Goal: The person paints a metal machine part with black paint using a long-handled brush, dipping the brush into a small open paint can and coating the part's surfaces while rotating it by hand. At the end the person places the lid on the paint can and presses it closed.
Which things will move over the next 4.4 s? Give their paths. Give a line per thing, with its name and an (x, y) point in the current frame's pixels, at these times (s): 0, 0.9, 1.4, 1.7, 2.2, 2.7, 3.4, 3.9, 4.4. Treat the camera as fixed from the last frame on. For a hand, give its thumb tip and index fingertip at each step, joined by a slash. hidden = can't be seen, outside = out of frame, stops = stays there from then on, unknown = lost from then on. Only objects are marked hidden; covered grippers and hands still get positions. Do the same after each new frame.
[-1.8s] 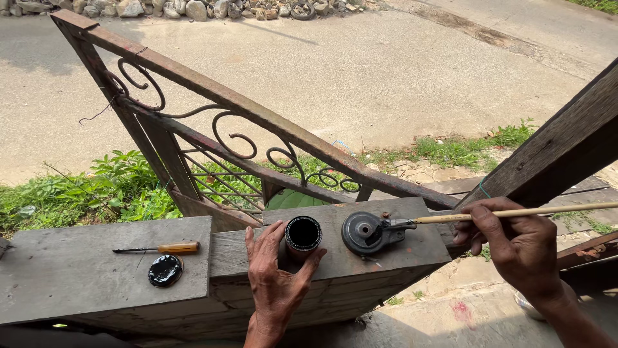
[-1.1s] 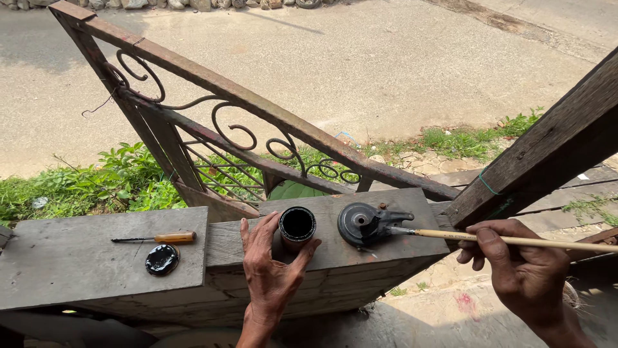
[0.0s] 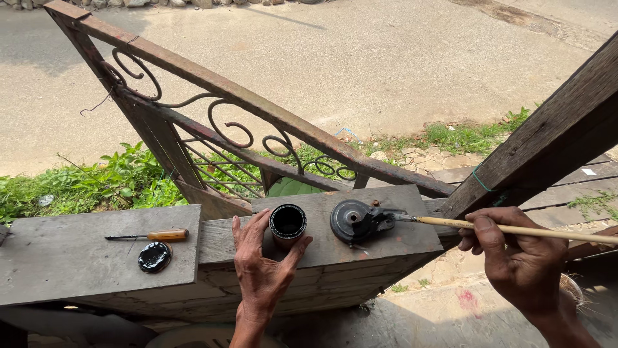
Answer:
long-handled paintbrush: (504, 229) (413, 145) (443, 136) (456, 155) (505, 188) (522, 199) (536, 231) (546, 242) (555, 236)
round black metal part with lever arm: (359, 221) (359, 221) (359, 221) (359, 221) (359, 221) (359, 221) (399, 195) (406, 186) (406, 190)
left hand: (306, 240)/(276, 213) (332, 226)/(298, 196) (341, 225)/(306, 195) (340, 224)/(307, 196) (341, 243)/(303, 222) (374, 236)/(367, 226) (381, 229)/(376, 230) (382, 218)/(380, 217) (381, 224)/(379, 225)
right hand: (478, 219)/(469, 219) (359, 173)/(357, 175) (394, 159)/(385, 164) (432, 157)/(410, 166) (491, 184)/(476, 183) (483, 196)/(473, 193) (498, 221)/(490, 212) (501, 226)/(494, 217) (511, 219)/(504, 212)

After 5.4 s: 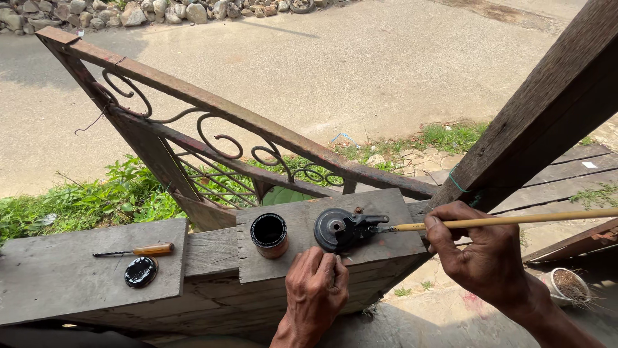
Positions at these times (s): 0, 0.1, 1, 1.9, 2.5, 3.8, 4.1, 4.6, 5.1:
long-handled paintbrush: (497, 221) (496, 211) (495, 266) (480, 275) (493, 203) (503, 212) (500, 230) (499, 240) (493, 246)
right hand: (429, 222)/(428, 221) (424, 220)/(421, 219) (438, 253)/(438, 244) (429, 254)/(426, 249) (444, 199)/(440, 201) (461, 208)/(454, 210) (458, 224)/(452, 222) (452, 228)/(447, 226) (455, 233)/(452, 226)

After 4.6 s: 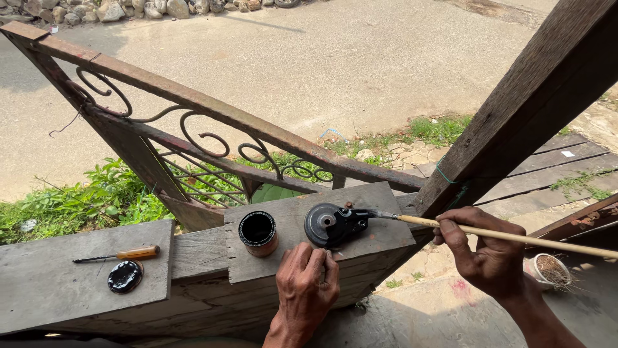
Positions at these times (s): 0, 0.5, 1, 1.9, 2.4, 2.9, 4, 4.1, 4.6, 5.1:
long-handled paintbrush: (497, 234) (491, 241) (476, 194) (464, 256) (494, 229) (506, 215) (487, 264) (488, 264) (495, 265) (501, 253)
left hand: (329, 255)/(326, 259) (329, 254)/(325, 259) (333, 253)/(329, 259) (332, 254)/(329, 258) (326, 253)/(324, 255) (321, 253)/(317, 257) (314, 223)/(309, 228) (315, 224)/(309, 229) (314, 218)/(308, 223) (312, 218)/(305, 224)
right hand: (447, 223)/(441, 220) (451, 228)/(447, 221) (402, 196)/(397, 198) (406, 245)/(404, 239) (458, 217)/(452, 214) (469, 207)/(461, 210) (421, 243)/(419, 237) (433, 243)/(429, 235) (429, 241)/(426, 235) (441, 236)/(435, 231)

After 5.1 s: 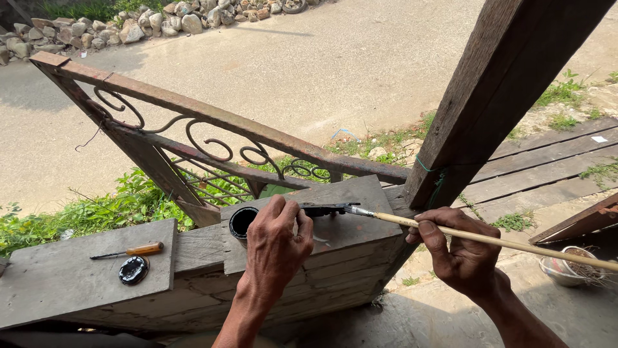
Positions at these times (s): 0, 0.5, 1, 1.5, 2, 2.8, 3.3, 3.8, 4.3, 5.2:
long-handled paintbrush: (483, 239) (480, 233) (485, 222) (472, 231) (446, 225) (463, 221) (464, 265) (465, 256) (438, 223) (460, 236)
round black metal part with lever arm: (318, 209) (316, 208) (317, 213) (314, 225) (320, 225) (322, 217) (323, 215) stops
small orange-handled screwdriver: (131, 251) (131, 251) (131, 251) (131, 251) (131, 251) (131, 251) (131, 251) (131, 251) (120, 252) (247, 234)
left hand: (303, 214)/(296, 219) (301, 214)/(295, 220) (303, 220)/(297, 226) (302, 250)/(299, 245) (310, 255)/(306, 253) (302, 240)/(300, 234) (300, 242)/(292, 225) (321, 258)/(313, 245) (175, 259)/(168, 240) (235, 244)/(227, 223)
right hand: (425, 225)/(420, 221) (424, 219)/(418, 216) (438, 211)/(433, 211) (435, 220)/(429, 220) (404, 221)/(399, 220) (419, 213)/(416, 212) (411, 243)/(410, 237) (425, 240)/(423, 231) (434, 214)/(425, 241) (454, 231)/(450, 225)

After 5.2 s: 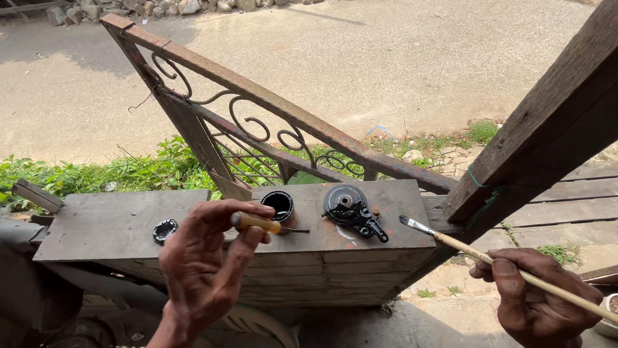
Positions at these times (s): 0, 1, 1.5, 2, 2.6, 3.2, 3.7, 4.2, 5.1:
long-handled paintbrush: (510, 270) (531, 281) (506, 290) (489, 290) (485, 291) (469, 295) (452, 304) (455, 304) (381, 175)
round black metal part with lever arm: (351, 209) (339, 195) (344, 207) (339, 212) stops
small orange-handled screwdriver: (267, 225) (389, 211) (358, 218) (366, 235) (370, 239) (314, 256) (315, 256) (326, 259) (304, 259)
left hand: (253, 233)/(249, 208) (390, 223)/(385, 207) (357, 236)/(355, 213) (370, 253)/(365, 229) (370, 257)/(368, 232) (302, 258)/(295, 242) (306, 258)/(303, 248) (310, 280)/(307, 268) (303, 268)/(294, 265)
right hand: (504, 262)/(499, 254) (515, 265)/(508, 260) (464, 268)/(462, 261) (447, 271)/(443, 266) (438, 271)/(435, 265) (424, 275)/(419, 272) (417, 285)/(416, 279) (422, 289)/(428, 274) (323, 189)/(323, 186)

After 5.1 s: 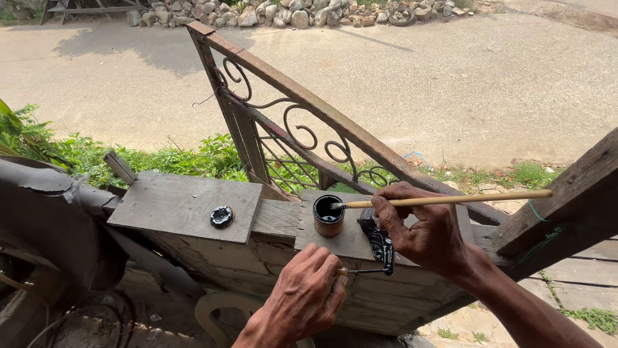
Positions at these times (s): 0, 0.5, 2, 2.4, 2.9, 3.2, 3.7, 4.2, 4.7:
long-handled paintbrush: (440, 200) (417, 198) (505, 331) (466, 336) (454, 330) (457, 328) (459, 320) (462, 318) (496, 320)
small orange-handled screwdriver: (348, 272) (349, 271) (337, 274) (336, 275) (335, 275) (338, 276) (348, 279) (349, 278) (342, 279)
left hand: (343, 281)/(334, 277) (346, 279)/(338, 275) (330, 283)/(325, 274) (329, 283)/(325, 275) (328, 283)/(324, 275) (332, 284)/(327, 276) (343, 288)/(338, 281) (344, 289)/(340, 282) (337, 288)/(334, 279)
right hand: (376, 205)/(377, 202) (363, 205)/(363, 201) (494, 320)/(493, 311) (467, 343)/(470, 331) (461, 341)/(467, 328) (455, 337)/(460, 320) (444, 308)/(450, 297) (454, 315)/(459, 304) (485, 314)/(491, 305)

